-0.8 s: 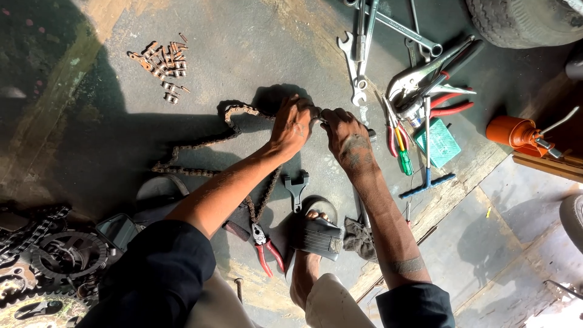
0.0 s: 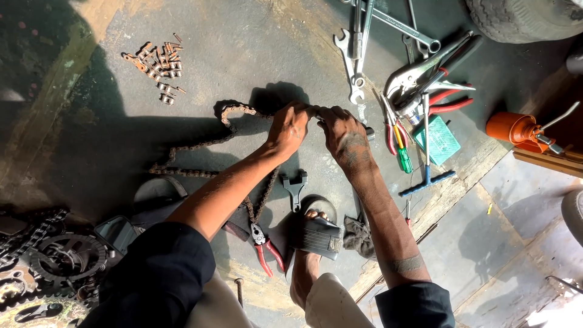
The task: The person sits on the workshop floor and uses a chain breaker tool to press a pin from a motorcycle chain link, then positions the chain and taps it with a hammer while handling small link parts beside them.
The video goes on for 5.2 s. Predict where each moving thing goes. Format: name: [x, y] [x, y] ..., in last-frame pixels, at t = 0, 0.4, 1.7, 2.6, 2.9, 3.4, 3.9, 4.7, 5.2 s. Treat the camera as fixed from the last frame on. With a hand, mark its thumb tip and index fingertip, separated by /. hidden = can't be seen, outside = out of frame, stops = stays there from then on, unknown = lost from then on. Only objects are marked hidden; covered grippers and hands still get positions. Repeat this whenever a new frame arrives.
steel-handled hammer: [361, 199] [361, 199] [361, 199] [361, 199] [361, 199] [361, 199] [361, 199] [370, 173] [343, 164]
small silver wrench: hidden hidden [308, 113] [310, 114] [318, 116] [334, 122] [344, 129] stops
left hand: [304, 116]/[308, 111] [304, 119]/[307, 113] [305, 125]/[304, 109] [300, 123]/[301, 119] [308, 121]/[317, 106] [308, 126]/[301, 124] [318, 127]/[316, 116] stops
right hand: [322, 125]/[320, 111] [323, 125]/[319, 112] [328, 132]/[322, 113] [330, 134]/[324, 117] [328, 133]/[321, 116] [329, 129]/[322, 118] [352, 135]/[358, 121] [361, 166]/[374, 160] [333, 164]/[351, 146]

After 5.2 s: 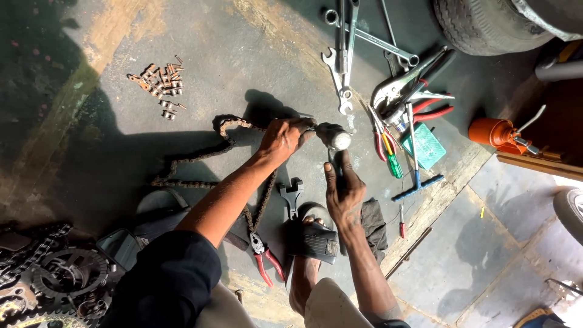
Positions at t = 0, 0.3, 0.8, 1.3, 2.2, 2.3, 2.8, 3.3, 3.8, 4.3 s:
steel-handled hammer: [337, 166] [335, 165] [347, 169] [339, 166] [333, 168] [332, 166] [343, 166] [348, 182] [403, 215] [403, 215]
small silver wrench: [334, 130] [334, 130] [334, 130] [334, 130] [334, 130] [334, 130] [334, 130] [334, 130] [334, 130] [343, 158]
left hand: [311, 132]/[310, 121] [310, 132]/[308, 123] [311, 131]/[310, 121] [303, 134]/[306, 126] [312, 133]/[311, 124] [312, 136]/[309, 126] [304, 132]/[307, 127] [303, 149]/[313, 131] [300, 149]/[306, 132] [284, 138]/[298, 123]
right hand: [327, 168]/[344, 150] [325, 165]/[342, 148] [335, 173]/[347, 158] [331, 173]/[347, 158] [327, 171]/[344, 154] [327, 171]/[344, 153] [348, 182]/[343, 187] [343, 184]/[361, 171] [319, 161]/[332, 146] [292, 178]/[310, 152]

